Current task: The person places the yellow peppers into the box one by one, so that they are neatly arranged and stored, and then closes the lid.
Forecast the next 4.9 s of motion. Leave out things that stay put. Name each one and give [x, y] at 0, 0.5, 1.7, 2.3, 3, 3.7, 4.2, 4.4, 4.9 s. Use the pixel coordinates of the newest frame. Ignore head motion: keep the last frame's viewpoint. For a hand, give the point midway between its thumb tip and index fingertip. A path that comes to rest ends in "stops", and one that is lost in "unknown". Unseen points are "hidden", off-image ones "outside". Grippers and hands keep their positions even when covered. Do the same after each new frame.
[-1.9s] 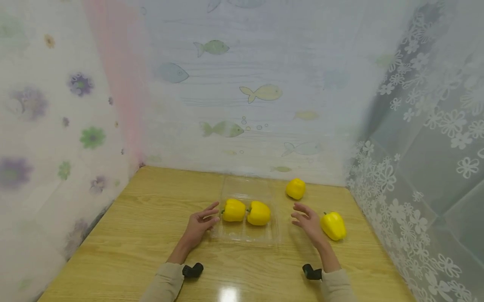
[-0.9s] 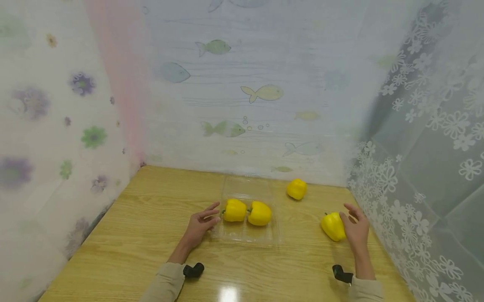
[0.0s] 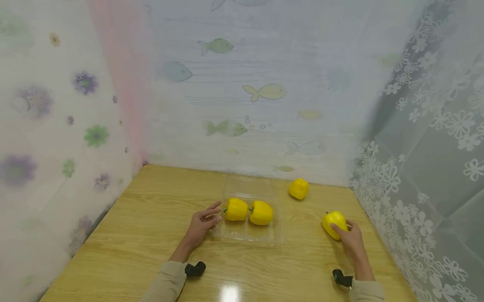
yellow bell pepper: [334, 224] [334, 224] [331, 222] [331, 221] [329, 218] [324, 217] [319, 215] [317, 213] [314, 215]
right hand: [338, 221] [337, 220] [333, 220] [331, 219] [330, 216] [324, 215] [320, 213] [317, 213] [313, 214]

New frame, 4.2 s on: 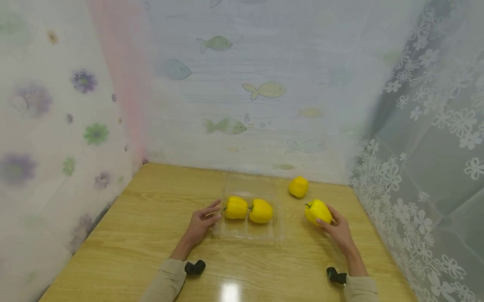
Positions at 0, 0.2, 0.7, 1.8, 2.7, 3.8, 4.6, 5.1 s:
yellow bell pepper: [318, 213] [316, 212] [313, 213] [303, 215] [295, 217] [279, 218] [271, 219] [262, 220]
right hand: [319, 211] [317, 212] [313, 213] [303, 214] [296, 216] [279, 218] [271, 219] [263, 218]

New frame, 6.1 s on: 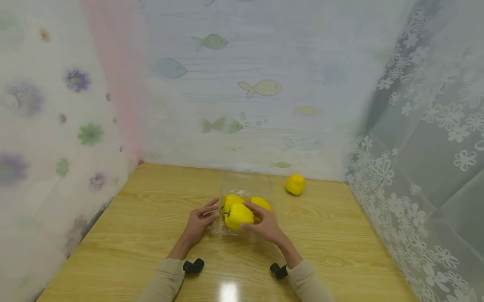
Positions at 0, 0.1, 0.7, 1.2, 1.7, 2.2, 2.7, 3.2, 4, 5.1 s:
right hand: [239, 213] [238, 213] [235, 215] [234, 214] [233, 217] [232, 219] [233, 219] [233, 218] [240, 212] [275, 194]

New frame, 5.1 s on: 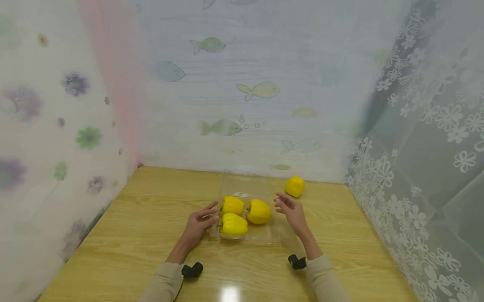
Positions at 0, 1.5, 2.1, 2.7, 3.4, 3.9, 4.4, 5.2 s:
yellow bell pepper: [295, 187] [294, 186] [294, 187] [294, 190] [293, 194] [298, 196] [304, 202] [303, 202]
right hand: [274, 196] [299, 185] [297, 186] [297, 187] [295, 192] [301, 198] stops

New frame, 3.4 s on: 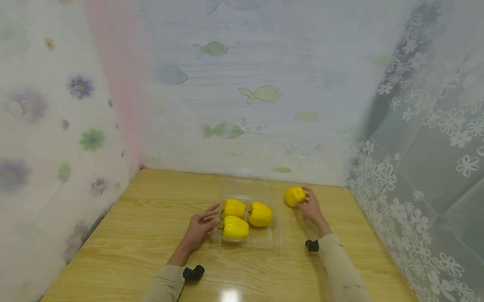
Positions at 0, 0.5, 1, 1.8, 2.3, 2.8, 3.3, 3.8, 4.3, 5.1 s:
yellow bell pepper: [295, 197] [300, 199] [306, 205] [304, 205] [302, 205] [297, 204] [292, 204] [288, 208] [283, 211] [271, 221]
right hand: [296, 195] [303, 201] [305, 205] [303, 203] [300, 203] [295, 203] [291, 204] [287, 207] [282, 210] [269, 220]

